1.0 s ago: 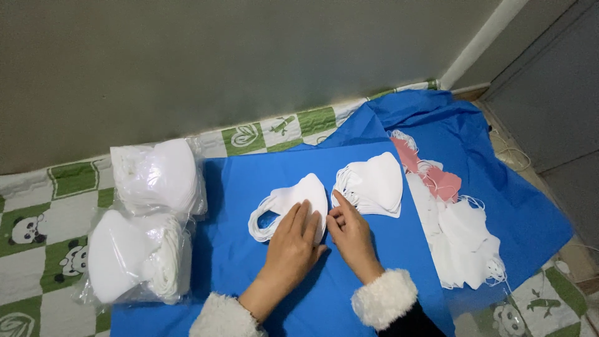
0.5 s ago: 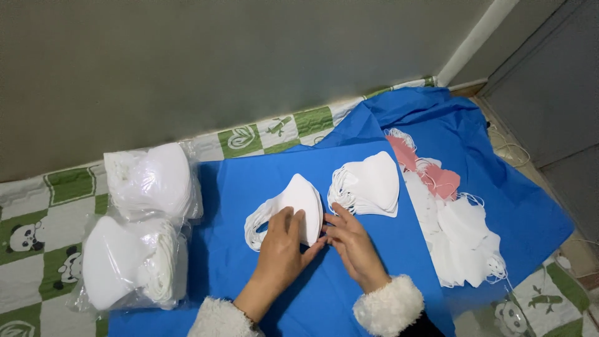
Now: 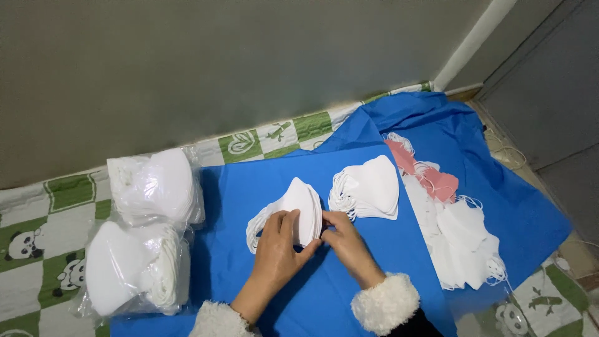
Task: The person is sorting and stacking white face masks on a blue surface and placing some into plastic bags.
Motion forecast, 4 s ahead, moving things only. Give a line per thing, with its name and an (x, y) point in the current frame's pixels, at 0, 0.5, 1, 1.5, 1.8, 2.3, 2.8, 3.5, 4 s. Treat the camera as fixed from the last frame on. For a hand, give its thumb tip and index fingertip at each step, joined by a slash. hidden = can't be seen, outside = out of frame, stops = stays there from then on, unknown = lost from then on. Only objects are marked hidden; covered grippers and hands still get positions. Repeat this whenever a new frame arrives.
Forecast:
left hand: (316, 241)/(296, 212) (312, 240)/(295, 211) (319, 251)/(299, 212) (314, 243)/(298, 219) (303, 235)/(298, 213) (299, 239)/(291, 209) (313, 239)/(293, 211) (297, 244)/(289, 213) (288, 243)/(291, 211)
right hand: (325, 235)/(317, 215) (326, 218)/(320, 208) (317, 222)/(315, 200) (314, 225)/(317, 200) (313, 225)/(315, 201) (312, 231)/(318, 196) (314, 229)/(314, 200) (308, 237)/(313, 202) (308, 239)/(313, 203)

